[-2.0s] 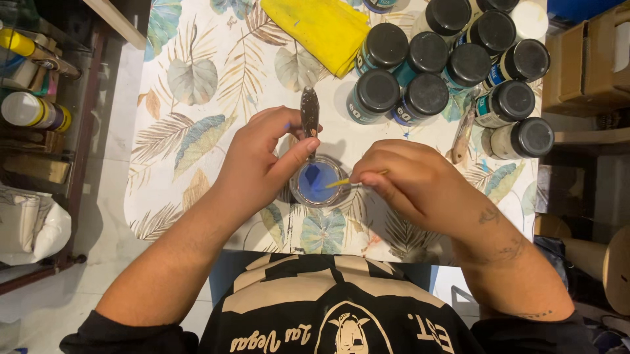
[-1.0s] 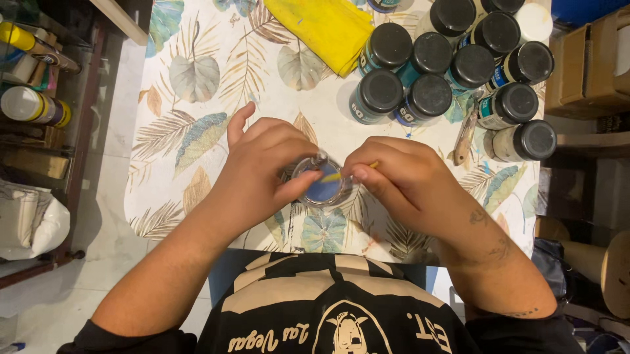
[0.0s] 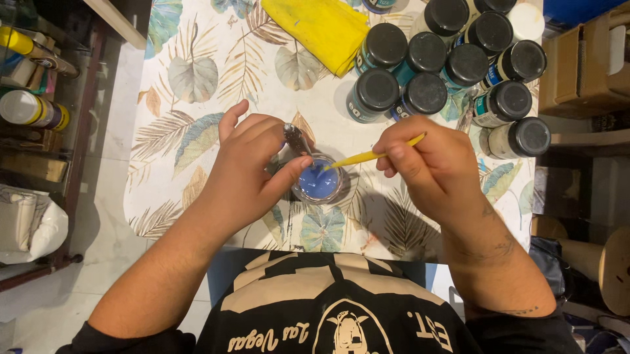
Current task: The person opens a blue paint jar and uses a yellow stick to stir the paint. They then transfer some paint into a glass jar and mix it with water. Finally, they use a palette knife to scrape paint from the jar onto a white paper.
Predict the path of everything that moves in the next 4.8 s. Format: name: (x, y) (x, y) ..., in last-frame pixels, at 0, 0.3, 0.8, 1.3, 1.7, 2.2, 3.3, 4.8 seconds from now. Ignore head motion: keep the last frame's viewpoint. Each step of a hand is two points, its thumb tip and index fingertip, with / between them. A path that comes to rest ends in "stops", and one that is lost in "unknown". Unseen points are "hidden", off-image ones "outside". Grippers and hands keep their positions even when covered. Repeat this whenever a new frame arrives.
dark-handled palette knife: (299, 146) (294, 142) (293, 142) (306, 147) (305, 192) (295, 182) (313, 168) (340, 170)
yellow stirring stick: (374, 154) (357, 174) (347, 172) (348, 170) (349, 169) (346, 166) (349, 173) (323, 168)
left hand: (308, 157)/(277, 163) (304, 154)/(272, 162) (304, 155)/(303, 147) (313, 160)/(296, 159) (303, 195)/(314, 186) (303, 189)/(306, 178) (318, 183)/(310, 173) (328, 216)/(320, 145)
right hand: (394, 141)/(379, 150) (369, 172)/(367, 176) (349, 170)/(350, 166) (327, 184)/(333, 174) (346, 162)/(345, 167) (349, 161)/(348, 164) (342, 167)/(348, 167) (332, 175)/(324, 161)

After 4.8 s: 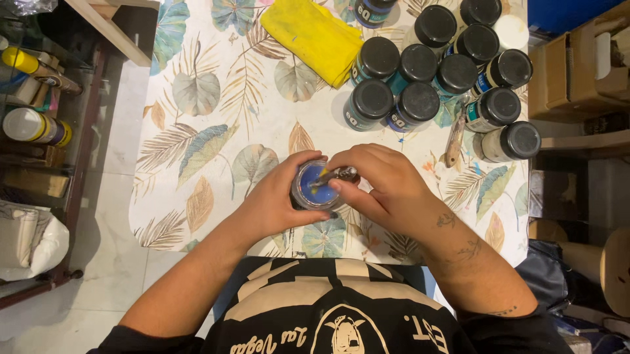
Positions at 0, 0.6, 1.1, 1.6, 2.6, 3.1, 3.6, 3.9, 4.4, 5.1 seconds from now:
glass mixing jar: (318, 186) (317, 187) (317, 187) (316, 185) (310, 181) stops
dark-handled palette knife: (340, 176) (336, 178) (347, 176) (348, 183) (343, 184) (343, 189) (341, 190) (343, 182) (335, 186) (344, 173)
yellow stirring stick: (324, 172) (332, 160) (310, 185) stops
left hand: (330, 221)/(320, 153) (331, 217)/(334, 162) (330, 215)/(329, 160) (331, 216)/(315, 159) (319, 204)/(304, 155) (319, 202)/(306, 154) stops
right hand: (332, 180)/(325, 168) (333, 181)/(327, 167) (320, 178)/(327, 151) (341, 189)/(333, 180) (334, 189)/(326, 182) (335, 196)/(335, 193) (334, 196)/(334, 194) (334, 188)/(333, 183) (330, 188)/(329, 187) (333, 178)/(336, 172)

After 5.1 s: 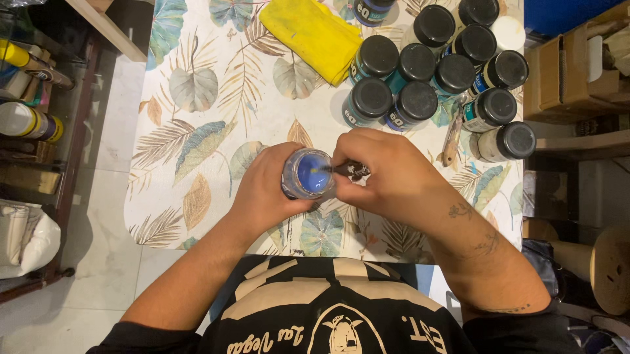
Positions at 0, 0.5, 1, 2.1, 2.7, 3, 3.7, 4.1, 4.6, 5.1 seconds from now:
glass mixing jar: (308, 175) (305, 168) (293, 150) (278, 134) (270, 131) stops
dark-handled palette knife: (345, 170) (347, 147) (344, 112) (352, 60) (286, 99) (289, 99) (287, 102) (293, 104) (297, 104) (324, 94)
white paper napkin: hidden hidden hidden hidden hidden outside outside (148, 42) (196, 163) (212, 170)
left hand: (321, 197)/(302, 149) (315, 189)/(293, 139) (312, 177)/(278, 124) (299, 161)/(265, 109) (224, 83)/(217, 50) outside outside (118, 65)/(111, 63) (162, 167)/(167, 173) (171, 173)/(175, 178)
right hand: (334, 174)/(337, 168) (334, 152)/(334, 141) (341, 112)/(343, 90) (365, 33)/(389, 21) (274, 105)/(276, 86) (277, 108)/(276, 95) (274, 107)/(276, 100) (276, 108)/(277, 97) (273, 102)/(283, 94) (354, 56)/(356, 50)

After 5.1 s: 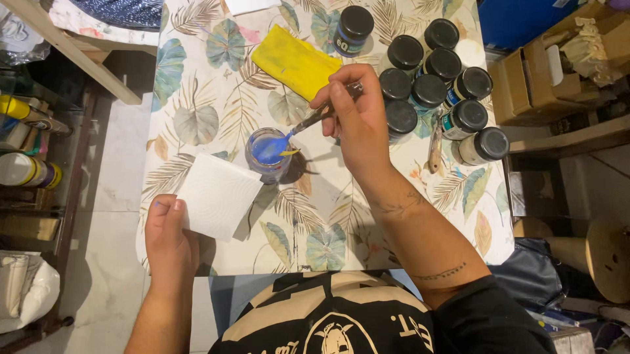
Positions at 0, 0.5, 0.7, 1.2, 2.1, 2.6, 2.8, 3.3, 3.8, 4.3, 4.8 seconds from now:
dark-handled palette knife: (315, 117) (322, 148) (320, 147) (338, 120) (326, 136) (331, 191) (318, 195) (350, 175) (326, 206) (362, 184) (358, 194)
white paper napkin: (218, 196) (231, 212) (236, 212) (243, 212) (240, 217) (259, 220) (276, 221) (272, 220) (282, 224) (270, 220) (238, 219)
left hand: (178, 203)/(182, 207) (189, 207)/(195, 213) (194, 205)/(196, 212) (209, 201)/(210, 209) (207, 206)/(210, 213) (216, 212)/(222, 220) (232, 216)/(236, 224) (228, 216)/(235, 224) (239, 213)/(248, 221) (221, 215)/(229, 223) (215, 207)/(213, 211)
right hand: (337, 84)/(338, 79) (323, 150)/(331, 138) (336, 146)/(339, 135) (380, 91)/(381, 93) (339, 134)/(338, 120) (376, 157)/(371, 156) (354, 168)/(356, 165) (400, 151)/(400, 147) (365, 185)/(362, 170) (404, 169)/(401, 153) (397, 184)/(398, 174)

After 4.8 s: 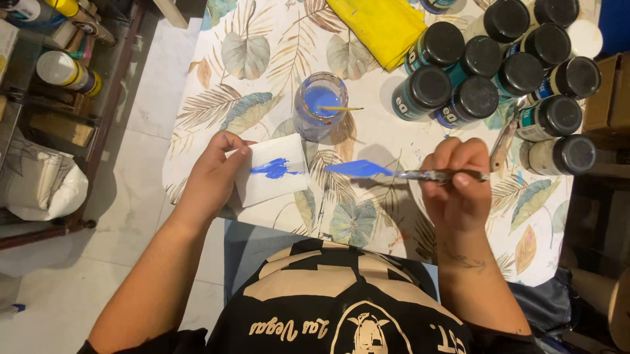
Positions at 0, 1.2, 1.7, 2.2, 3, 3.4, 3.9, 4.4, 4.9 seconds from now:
dark-handled palette knife: (408, 174) (306, 169) (304, 163) stops
white paper napkin: (271, 169) (252, 146) stops
blue paint jar: (467, 103) (467, 103) (467, 103) (457, 107) (372, 202) (353, 197) (346, 219) (335, 189) (323, 200)
black jar lid: (476, 97) (476, 97) (476, 97) (464, 103) (406, 206) (379, 198) (385, 215) (423, 180) (407, 159)
left hand: (249, 150)/(247, 155) (209, 136)/(201, 134) (350, 209)/(349, 203) (412, 217)/(410, 208) (387, 228)/(382, 181) (332, 182)/(354, 173) (350, 178)/(365, 206) (320, 156)/(350, 166) (329, 241)/(329, 161)
right hand: (458, 174)/(461, 162) (325, 177)/(328, 166) (473, 145)/(502, 137) (452, 120)/(499, 82) (399, 223)/(402, 174) (365, 218)/(381, 170) (382, 259)/(355, 235) (412, 201)/(423, 153) (396, 177)/(403, 132)

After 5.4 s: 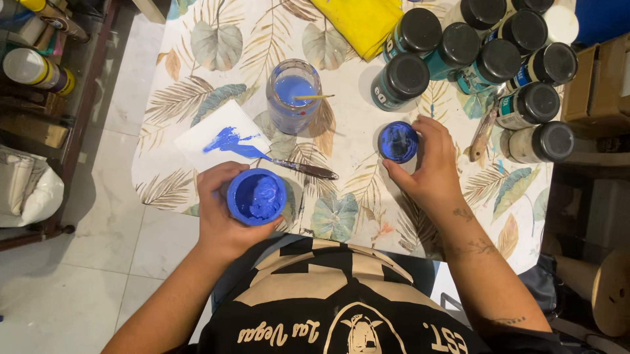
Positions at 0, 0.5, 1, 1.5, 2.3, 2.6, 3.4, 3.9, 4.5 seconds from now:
dark-handled palette knife: (285, 163) (284, 164) (316, 159) (502, 158) (511, 164) (461, 204) (413, 199) (392, 205) (398, 220)
blue paint jar: (256, 198) (259, 197) (271, 196) (337, 169) (342, 182) (351, 179) (358, 178) stops
left hand: (282, 216)/(235, 178) (285, 212)/(243, 175) (294, 213)/(258, 173) (356, 200)/(328, 141) (343, 214)/(335, 151) (356, 214)/(352, 153) (359, 211)/(362, 153) stops
right hand: (385, 160)/(416, 128) (312, 178)/(312, 165) (352, 176)/(347, 163) (552, 198)/(552, 183) (557, 199)/(548, 182) (466, 219)/(501, 206) (406, 205)/(415, 198) (379, 207)/(389, 204) (394, 228)/(403, 223)

